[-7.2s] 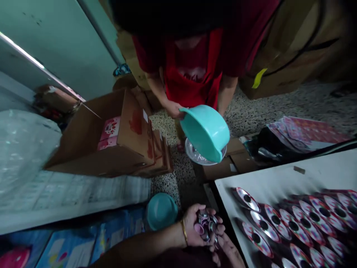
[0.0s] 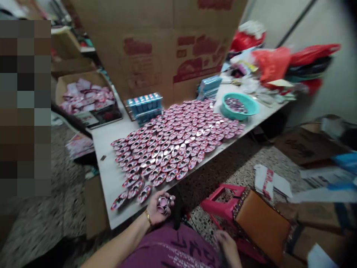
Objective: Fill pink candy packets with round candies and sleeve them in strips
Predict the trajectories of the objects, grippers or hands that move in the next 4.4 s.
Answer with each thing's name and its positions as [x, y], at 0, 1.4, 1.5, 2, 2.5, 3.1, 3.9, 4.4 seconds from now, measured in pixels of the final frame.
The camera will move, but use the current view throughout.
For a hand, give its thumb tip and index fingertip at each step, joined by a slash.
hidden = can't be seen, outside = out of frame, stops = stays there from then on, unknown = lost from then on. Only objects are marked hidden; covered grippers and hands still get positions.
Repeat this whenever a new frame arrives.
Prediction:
handful of round foil-topped candies: [164, 205] [185, 168] [186, 167] [188, 170] [184, 179] [179, 183] [180, 195] [181, 188]
left hand: [165, 190]/[166, 195] [179, 164]/[182, 162] [179, 162]/[182, 161] [182, 164]/[185, 164] [177, 177]/[179, 175] [172, 182]/[174, 179] [172, 194]/[174, 190] [174, 186]/[175, 180]
right hand: [213, 230]/[213, 235] [188, 148]/[184, 145] [187, 149]/[183, 146] [190, 163]/[186, 166] [190, 159]/[188, 159] [182, 159]/[178, 157] [182, 169]/[179, 169] [183, 177]/[177, 180]

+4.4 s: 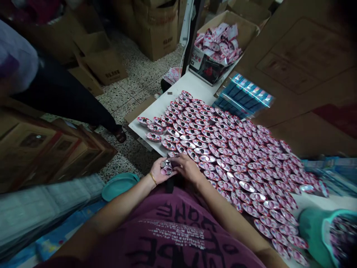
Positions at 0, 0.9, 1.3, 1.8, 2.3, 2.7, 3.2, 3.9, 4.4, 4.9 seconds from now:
handful of round foil-topped candies: [167, 167] [167, 164] [170, 161] [174, 168] [164, 167] [161, 161] [164, 158] [160, 164] [177, 164] [177, 160]
left hand: [167, 159]/[172, 158] [167, 156]/[173, 156] [170, 155]/[176, 154] [175, 159]/[177, 160] [165, 159]/[170, 157] [160, 154]/[163, 153] [165, 153]/[166, 153] [161, 154]/[163, 156] [182, 157]/[184, 157] [181, 153]/[185, 152]
right hand: [178, 166]/[173, 160] [193, 156]/[195, 151] [193, 155]/[195, 150] [177, 161]/[175, 160] [183, 148]/[186, 145] [171, 156]/[170, 151] [166, 163]/[164, 163] [172, 154]/[171, 150] [198, 150]/[196, 151] [203, 150]/[206, 146]

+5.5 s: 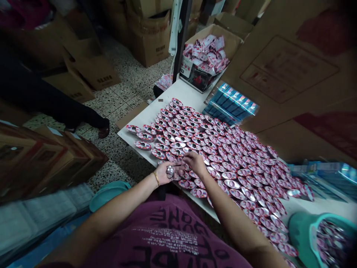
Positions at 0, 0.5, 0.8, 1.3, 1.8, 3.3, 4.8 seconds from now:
handful of round foil-topped candies: [170, 171] [161, 170] [155, 166] [141, 171] [136, 168] [117, 147] hidden
left hand: [175, 164]/[178, 164] [165, 161]/[168, 162] [156, 151]/[162, 158] [142, 158]/[149, 162] [131, 153]/[141, 158] [119, 139]/[121, 139] [117, 134]/[116, 134]
right hand: [186, 157]/[183, 157] [191, 151]/[194, 146] [171, 152]/[170, 150] [160, 153]/[161, 151] [141, 158]/[142, 156] [142, 144]/[146, 139] [125, 130]/[128, 127]

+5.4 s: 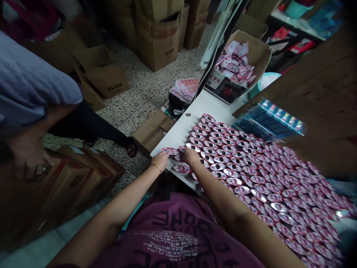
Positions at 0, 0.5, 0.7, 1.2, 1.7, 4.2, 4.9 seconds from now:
right hand: [185, 156]/[185, 152] [174, 159]/[172, 158] [186, 153]/[184, 153] [188, 148]/[190, 144] [175, 178]/[169, 175] outside/[161, 259] unknown

